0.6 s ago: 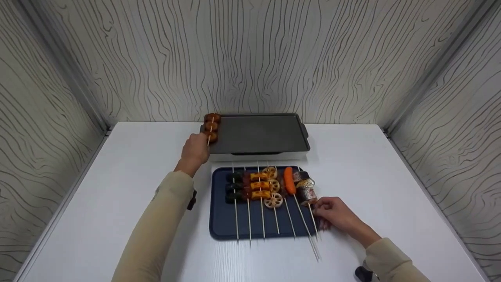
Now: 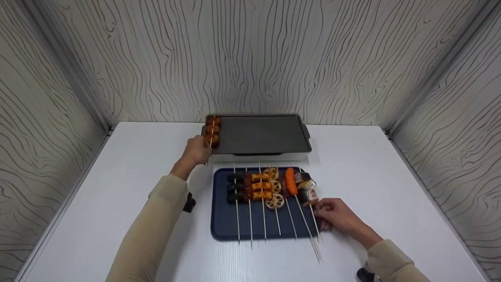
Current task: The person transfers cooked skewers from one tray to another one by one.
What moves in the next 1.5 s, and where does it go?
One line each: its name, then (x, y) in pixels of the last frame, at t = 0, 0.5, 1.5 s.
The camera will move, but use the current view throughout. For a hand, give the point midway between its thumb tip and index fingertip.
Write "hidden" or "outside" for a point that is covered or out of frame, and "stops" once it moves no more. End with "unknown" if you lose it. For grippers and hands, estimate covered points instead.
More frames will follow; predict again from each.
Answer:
skewer with three round brown slices: (213, 131) (213, 130) (219, 172)
left hand: (213, 158) (220, 165) (224, 216)

